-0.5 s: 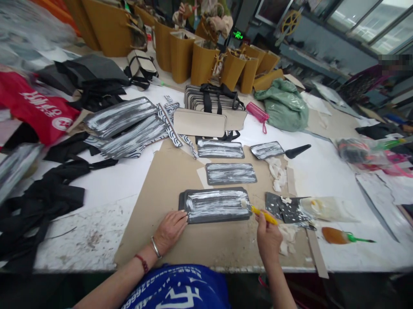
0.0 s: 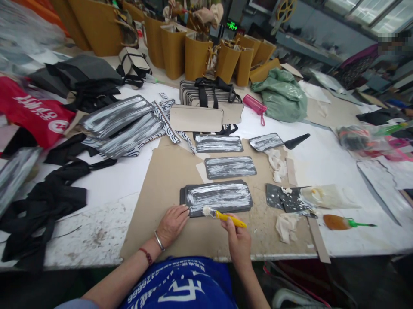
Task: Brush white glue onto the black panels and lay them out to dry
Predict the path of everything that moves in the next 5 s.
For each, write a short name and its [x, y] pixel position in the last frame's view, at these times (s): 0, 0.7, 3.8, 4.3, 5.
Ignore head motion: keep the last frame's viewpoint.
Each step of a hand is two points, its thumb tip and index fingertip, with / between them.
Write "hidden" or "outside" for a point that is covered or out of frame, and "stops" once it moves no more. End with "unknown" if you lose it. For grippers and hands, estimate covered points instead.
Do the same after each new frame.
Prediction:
yellow-handled glue brush: [225, 217] [211, 193] [325, 194] [339, 192] [289, 217]
right hand: [232, 220]/[229, 216] [218, 192]/[215, 192] [331, 196]/[327, 193] [343, 194]/[340, 195] [296, 218]/[291, 217]

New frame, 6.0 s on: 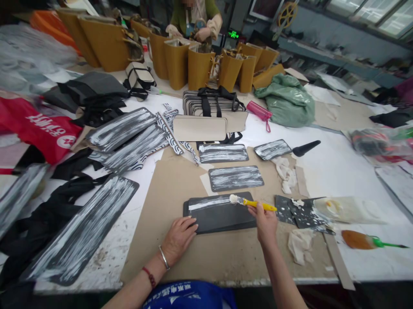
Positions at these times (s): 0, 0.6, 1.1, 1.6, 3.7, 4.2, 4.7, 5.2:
yellow-handled glue brush: [253, 203] [238, 221] [242, 224] hidden [276, 208] [236, 228] [230, 229] [218, 222]
left hand: [193, 231]/[198, 227] [186, 224]/[192, 219] [189, 231]/[195, 228] [192, 233]/[195, 227] [189, 232]/[194, 229] [186, 231]/[194, 226] [190, 205]/[193, 205] [190, 208]/[191, 210]
right hand: [256, 201]/[254, 203] [245, 221]/[241, 218] [248, 223]/[243, 223] unknown

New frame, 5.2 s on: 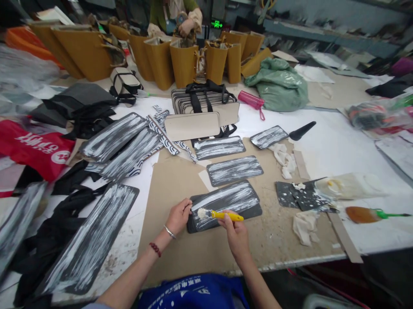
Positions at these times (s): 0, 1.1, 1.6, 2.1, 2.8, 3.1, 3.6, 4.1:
yellow-handled glue brush: [220, 215] [243, 209] [243, 205] [265, 204] [259, 196] [333, 226] [275, 227] [203, 224]
black rectangular panel: [225, 204] [222, 213] [218, 216] [169, 173] [143, 203] [184, 209] [226, 208] [226, 202]
left hand: [191, 206]/[193, 207] [190, 217]/[190, 223] [188, 219]/[187, 225] [134, 191]/[134, 191] [108, 211]/[109, 209] [142, 198]/[144, 192] [201, 208]/[194, 214] [197, 207]/[194, 212]
right hand: [230, 214]/[226, 212] [248, 208]/[243, 207] [248, 204]/[244, 202] [269, 203]/[265, 204] [270, 198]/[264, 195] [350, 233]/[335, 224] [283, 233]/[276, 223] [212, 229]/[200, 221]

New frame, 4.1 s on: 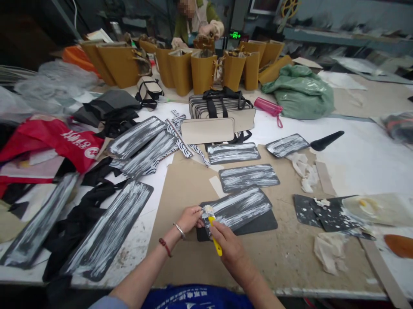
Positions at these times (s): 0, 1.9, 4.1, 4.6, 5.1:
yellow-handled glue brush: [213, 230] [278, 201] [391, 206] hidden hidden
black rectangular panel: [237, 210] [227, 219] hidden [173, 169] [173, 169]
left hand: [207, 211]/[204, 217] [198, 210]/[198, 214] unknown
right hand: [222, 236]/[211, 226] [284, 200]/[278, 202] [398, 207]/[391, 206] unknown

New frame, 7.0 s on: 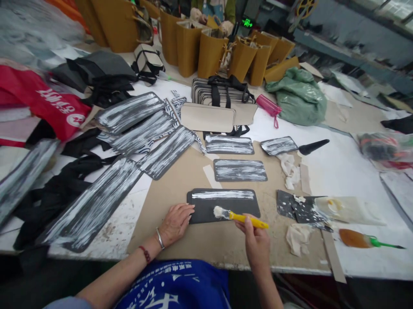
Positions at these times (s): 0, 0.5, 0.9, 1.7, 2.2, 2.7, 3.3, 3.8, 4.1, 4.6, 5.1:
yellow-handled glue brush: [241, 218] hidden hidden [225, 208] [265, 216] [252, 214] [200, 218] [241, 228] [278, 235] [242, 224] [240, 225]
left hand: [188, 218]/[195, 213] [190, 221]/[194, 215] [191, 221]/[195, 215] [190, 222]/[194, 216] [190, 222]/[194, 215] [191, 222]/[196, 215] [191, 223]/[196, 215] [191, 223]/[194, 216] [190, 223]/[195, 217] [191, 194]/[196, 190] [190, 192]/[194, 194]

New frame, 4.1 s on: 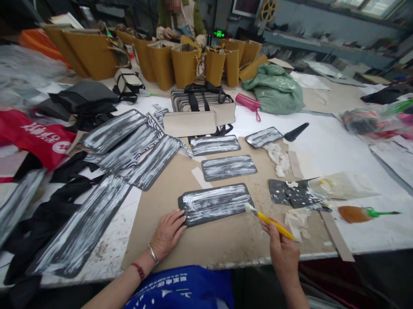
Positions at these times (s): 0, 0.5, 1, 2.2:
yellow-handled glue brush: [268, 221] [233, 217] [232, 219] [262, 214]
left hand: [182, 226]/[187, 219] [181, 198]/[187, 194] [180, 195]/[184, 197] [183, 208]/[187, 204]
right hand: [270, 225]/[268, 220] [240, 217]/[236, 215] [239, 219]/[235, 218] [264, 215]/[260, 213]

